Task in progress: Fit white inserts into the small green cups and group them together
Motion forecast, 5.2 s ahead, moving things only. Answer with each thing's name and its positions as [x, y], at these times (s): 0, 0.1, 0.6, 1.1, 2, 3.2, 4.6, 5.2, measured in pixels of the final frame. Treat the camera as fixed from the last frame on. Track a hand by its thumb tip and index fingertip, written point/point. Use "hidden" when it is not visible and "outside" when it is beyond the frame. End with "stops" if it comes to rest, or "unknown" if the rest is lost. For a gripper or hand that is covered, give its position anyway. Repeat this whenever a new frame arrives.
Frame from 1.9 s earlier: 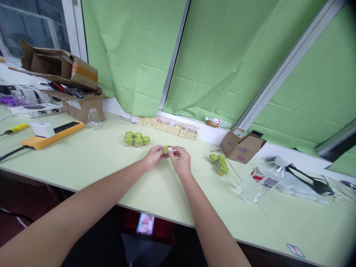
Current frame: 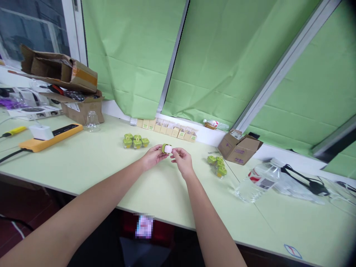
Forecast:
small green cup: [164, 149] [165, 149] [165, 150] [165, 151] [168, 157] [169, 159] [172, 155] [172, 154]
white insert: [168, 149] [169, 149] [169, 151] [169, 153] [170, 159] hidden hidden hidden
left hand: [167, 149]/[166, 147] [168, 150]/[167, 148] [167, 150]/[168, 149] [167, 152]/[166, 151] [170, 152]/[166, 153] [175, 163]/[174, 158] stops

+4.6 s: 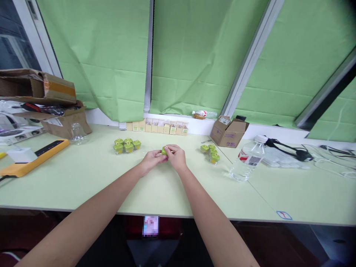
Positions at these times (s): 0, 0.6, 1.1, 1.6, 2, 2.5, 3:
left hand: [168, 156]/[167, 152] [169, 158]/[167, 152] [157, 149]/[156, 139] [164, 164]/[163, 150] [164, 165]/[163, 153] [164, 165]/[163, 154] [164, 160]/[164, 153]
right hand: [166, 148]/[163, 148] [165, 148]/[163, 148] [171, 145]/[170, 145] [167, 145]/[164, 146] [162, 151]/[159, 152] [162, 150]/[159, 151] [160, 153]/[159, 153]

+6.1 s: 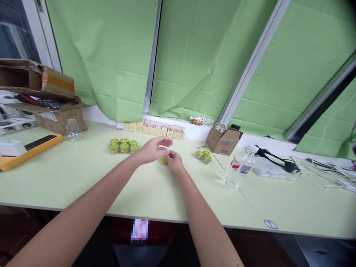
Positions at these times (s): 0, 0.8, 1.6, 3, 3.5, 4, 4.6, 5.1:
small green cup: [164, 160] [167, 157] [163, 155] [155, 155] [156, 154] stops
left hand: [168, 157]/[168, 145] [153, 158]/[152, 149] [160, 161]/[168, 152] [158, 161]/[159, 153] [160, 160]/[160, 151] [161, 160]/[164, 151] stops
right hand: [164, 155]/[164, 156] [169, 152]/[172, 153] [160, 158]/[161, 157] [168, 153]/[166, 153] [162, 160]/[165, 160] [162, 155]/[161, 155] stops

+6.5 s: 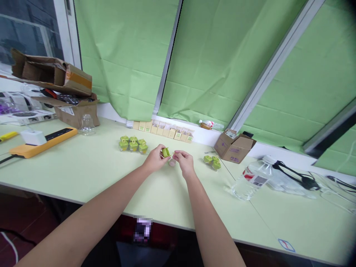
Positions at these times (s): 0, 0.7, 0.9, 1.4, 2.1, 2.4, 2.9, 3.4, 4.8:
left hand: [170, 158]/[167, 150] [170, 158]/[167, 150] [170, 158]/[167, 151] [170, 160]/[171, 151] [168, 161]/[175, 152] stops
right hand: [176, 153]/[176, 152] [177, 151]/[176, 154] [174, 152]/[176, 153] [171, 155]/[171, 153] [172, 158]/[168, 157] [171, 158]/[168, 157] [171, 157]/[168, 156] [170, 156]/[167, 156] [170, 155]/[171, 156]

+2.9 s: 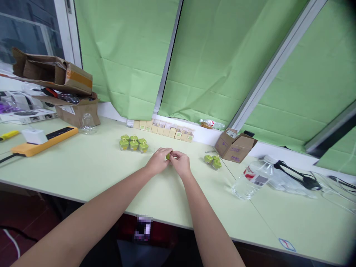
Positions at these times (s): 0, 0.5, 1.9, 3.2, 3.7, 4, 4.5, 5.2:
small green cup: [168, 156] [168, 157] [171, 155] [174, 153] [173, 153] [172, 152] [170, 151] [167, 149]
white insert: hidden hidden hidden hidden hidden hidden [173, 160] [173, 152]
left hand: [168, 159]/[174, 151] [168, 159]/[174, 151] [173, 159]/[176, 150] [175, 159]/[177, 151] [172, 154]/[172, 154] [172, 153]/[173, 152] [169, 149]/[168, 151] [166, 147]/[165, 150]
right hand: [171, 156]/[168, 155] [170, 155]/[167, 155] [171, 154]/[171, 155] [173, 152]/[174, 153] [172, 153]/[172, 152] [170, 152]/[172, 150] [170, 162]/[171, 161] [172, 154]/[176, 149]

